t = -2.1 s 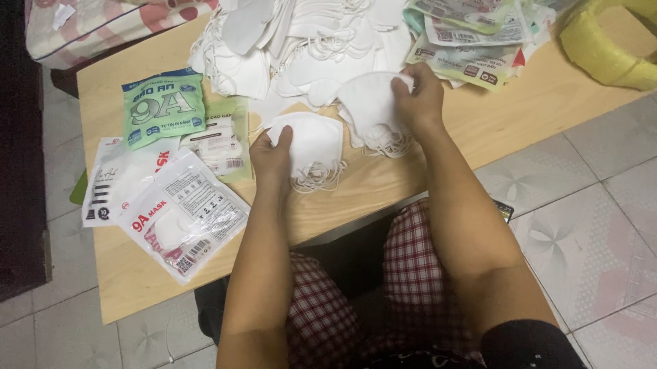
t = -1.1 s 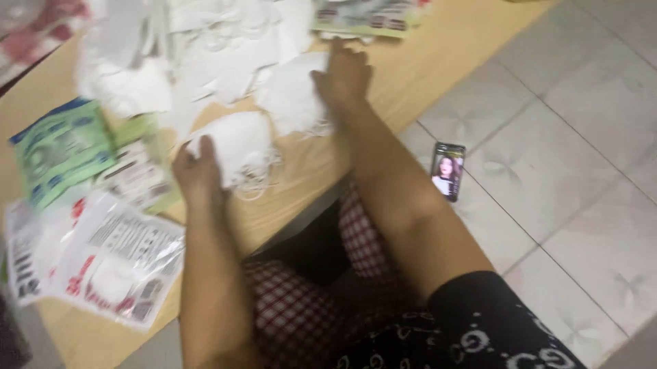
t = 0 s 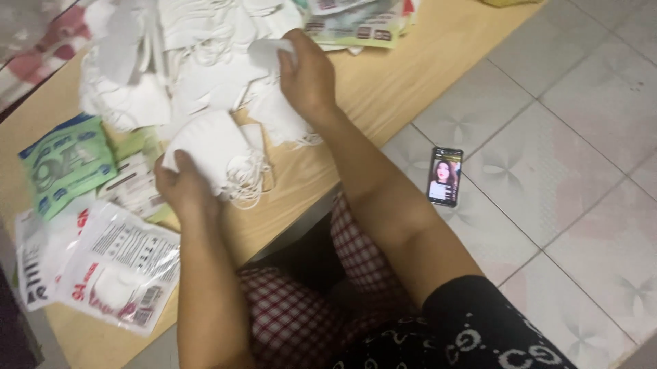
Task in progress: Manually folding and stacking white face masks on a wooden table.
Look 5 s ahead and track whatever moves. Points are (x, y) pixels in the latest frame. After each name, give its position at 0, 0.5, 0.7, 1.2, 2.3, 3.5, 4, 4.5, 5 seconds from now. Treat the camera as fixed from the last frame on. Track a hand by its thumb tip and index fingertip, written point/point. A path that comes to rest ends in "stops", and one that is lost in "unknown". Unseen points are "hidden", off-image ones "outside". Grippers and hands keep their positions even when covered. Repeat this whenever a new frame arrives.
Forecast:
stack of white face masks: (214, 152) (219, 147) (222, 151) (218, 151) (229, 152) (225, 163) (222, 152) stops
white face mask: (271, 59) (216, 129) (217, 139) hidden hidden hidden hidden hidden hidden
white face mask: hidden hidden hidden hidden (302, 99) (241, 122) hidden hidden hidden
white face mask: hidden hidden hidden hidden hidden hidden hidden (283, 108) (272, 98)
left hand: (177, 154)/(166, 153) (178, 144)/(187, 141) (186, 140)/(189, 138) (180, 152)/(176, 143) (195, 156)/(171, 144) (183, 149)/(178, 143) (190, 154)/(170, 141) (195, 155)/(186, 143) (188, 152)/(186, 143)
right hand: (282, 50)/(284, 44) (234, 104)/(241, 95) (224, 119)/(231, 111) (300, 86)/(315, 59) (237, 115)/(237, 107) (260, 91)/(269, 84) (260, 93)/(263, 84) (306, 91)/(311, 68) (290, 65)/(288, 60)

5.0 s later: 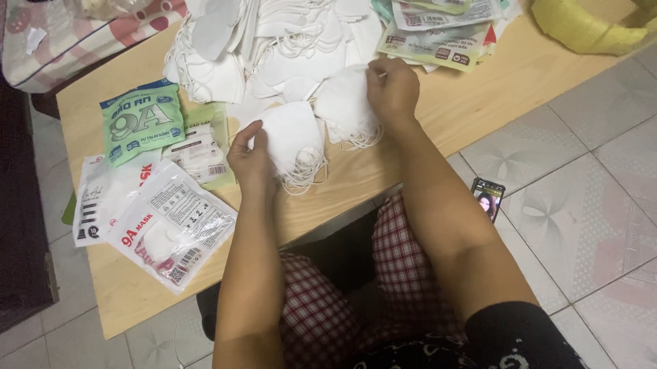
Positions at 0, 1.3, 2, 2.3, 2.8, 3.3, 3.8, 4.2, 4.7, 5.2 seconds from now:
white face mask: hidden (345, 107) (334, 85) (305, 111) hidden hidden hidden hidden hidden hidden
white face mask: hidden hidden hidden hidden (340, 108) (343, 99) (307, 106) hidden hidden hidden
white face mask: hidden hidden hidden hidden hidden hidden hidden hidden (345, 110) (342, 77)
left hand: (261, 131)/(261, 123) (264, 135)/(261, 124) (262, 130)/(264, 124) (260, 117)/(265, 125) (260, 131)/(259, 124) (264, 135)/(266, 123) (261, 122)/(264, 123) (261, 128)/(262, 126) (266, 130)/(268, 129) (260, 128)/(256, 122)
right hand: (370, 71)/(369, 66) (370, 102)/(381, 82) (369, 64)/(368, 64) (340, 85)/(336, 79) (356, 87)/(365, 73) (366, 84)/(367, 74) (335, 86)/(338, 82) (321, 97)/(322, 89) (368, 104)/(376, 90) (376, 65)/(375, 64)

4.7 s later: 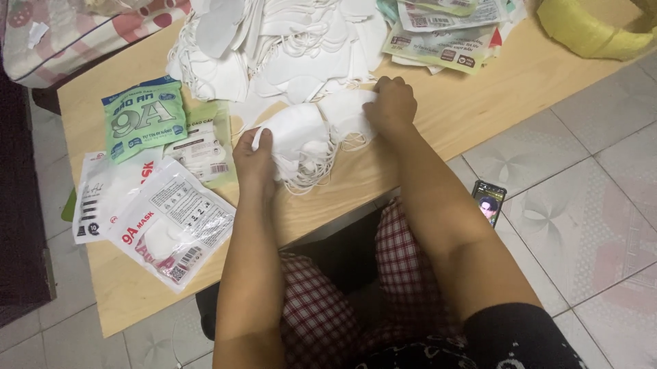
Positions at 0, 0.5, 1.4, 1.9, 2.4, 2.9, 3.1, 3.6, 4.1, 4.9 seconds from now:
stack of white face masks: (299, 138) (297, 138) (303, 134) (289, 136) (298, 138) (303, 151) (302, 151) (297, 135) (278, 129) (255, 127)
white face mask: (347, 111) (345, 78) hidden hidden hidden hidden hidden hidden hidden hidden
white face mask: hidden hidden hidden (347, 109) (353, 72) (307, 99) (298, 118) (329, 81) hidden hidden
left hand: (268, 130)/(270, 129) (262, 128)/(258, 122) (274, 124)/(276, 121) (253, 127)/(247, 120) (265, 133)/(267, 120) (261, 111)/(279, 120) (271, 123)/(272, 126) (260, 126)/(261, 129) (262, 117)/(245, 117) (239, 135)/(223, 122)
right hand: (370, 105)/(379, 92) (380, 66)/(378, 65) (330, 92)/(328, 86) (372, 105)/(378, 92) (379, 62)/(388, 56) (331, 85)/(336, 82) (316, 99)/(323, 96) (354, 68)/(359, 64) (300, 104)/(310, 92) (336, 159)/(319, 128)

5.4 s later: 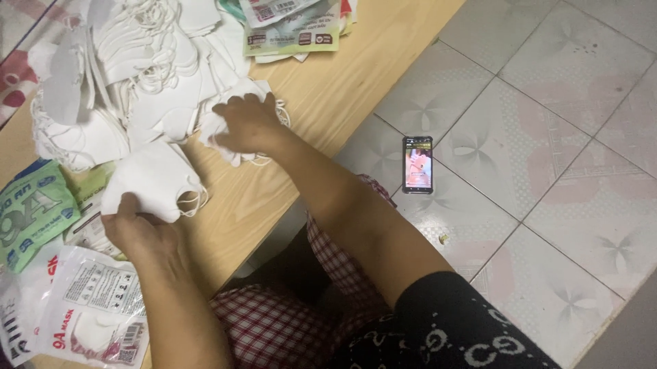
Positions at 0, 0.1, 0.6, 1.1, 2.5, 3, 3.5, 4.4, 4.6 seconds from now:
stack of white face masks: (152, 182) (155, 181) (167, 184) (176, 180) (175, 177) (179, 187) (175, 173) (177, 178) (186, 184)
small pile of white face masks: (242, 123) (231, 127) (158, 166) stops
white face mask: hidden hidden hidden hidden (232, 119) (190, 147) hidden hidden hidden
white face mask: hidden hidden hidden hidden hidden hidden hidden (195, 120) (182, 151)
left hand: (136, 197)/(114, 186) (144, 195)/(120, 184) (141, 192)/(130, 182) (147, 189)/(138, 178) (149, 187)/(143, 172) (139, 174)/(135, 173) (148, 184)/(137, 172) (142, 178)/(144, 176) (142, 171)/(148, 172)
right hand: (212, 139)/(216, 113) (240, 119)/(217, 107) (254, 84)/(236, 80) (227, 94)/(227, 87) (250, 105)/(248, 85) (192, 125)/(204, 110) (200, 104)/(204, 91) (212, 90)/(217, 83) (192, 126)/(208, 112)

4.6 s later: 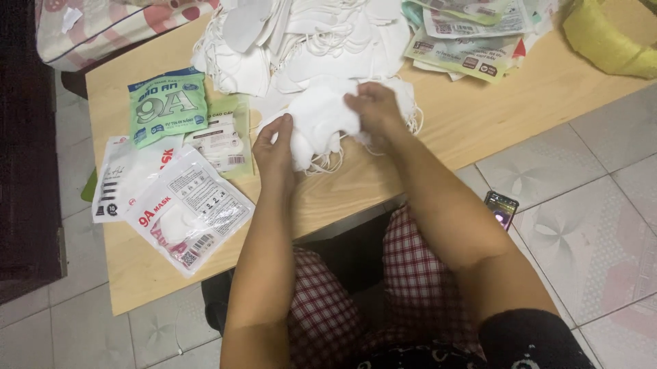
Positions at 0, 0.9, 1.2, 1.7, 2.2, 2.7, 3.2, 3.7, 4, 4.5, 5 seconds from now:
stack of white face masks: (311, 141) (311, 136) (311, 134) (308, 134) (314, 134) (322, 135) (308, 146) (312, 150) (318, 155) (317, 154) (311, 150)
white face mask: hidden (366, 104) (366, 104) (364, 103) (313, 127) hidden hidden hidden hidden hidden hidden
white face mask: hidden hidden hidden hidden hidden (375, 106) (372, 106) (311, 143) hidden hidden hidden
white face mask: hidden hidden hidden hidden hidden hidden hidden hidden hidden (376, 111) (359, 98)
left hand: (289, 115)/(285, 118) (295, 131)/(295, 120) (294, 130)/(293, 119) (287, 121)/(286, 117) (297, 120)/(293, 116) (295, 132)/(293, 117) (278, 137)/(278, 131) (285, 136)/(279, 129) (293, 145)/(293, 137) (291, 143)/(293, 136) (283, 132)/(286, 134)
right hand: (346, 96)/(358, 91) (401, 98)/(404, 85) (385, 105)/(394, 85) (383, 92)/(385, 84) (324, 118)/(323, 112) (392, 107)/(411, 80) (393, 85)/(399, 79) (329, 129)/(334, 126) (388, 93)/(399, 81) (398, 92)/(404, 83) (389, 80)/(391, 79)

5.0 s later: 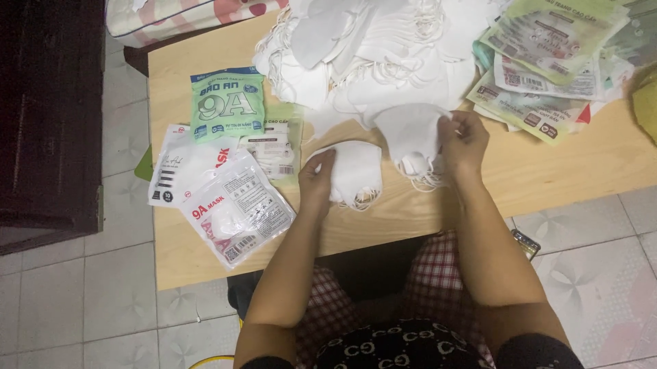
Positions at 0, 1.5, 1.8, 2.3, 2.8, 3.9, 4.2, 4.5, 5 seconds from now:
stack of white face masks: (354, 171) (359, 161) (358, 162) (352, 162) (359, 162) (364, 174) (363, 176) (366, 176) (365, 159)
white face mask: hidden (424, 129) (408, 127) hidden hidden hidden hidden hidden hidden
white face mask: hidden hidden hidden hidden (415, 134) (372, 142) (373, 140) (374, 145) (403, 120)
left hand: (331, 151)/(332, 151) (337, 147)/(339, 137) (336, 139)/(338, 138) (331, 146)/(328, 141) (338, 145)/(336, 140) (334, 136)/(347, 135) (333, 139)/(345, 140) (335, 133)/(350, 139) (337, 140)/(344, 139)
right hand: (445, 118)/(447, 117) (458, 121)/(463, 118) (443, 113)/(450, 107) (420, 130)/(435, 114) (434, 137)/(440, 125) (398, 133)/(398, 129) (398, 129)/(397, 127) (402, 132)/(401, 128) (429, 120)/(424, 118)

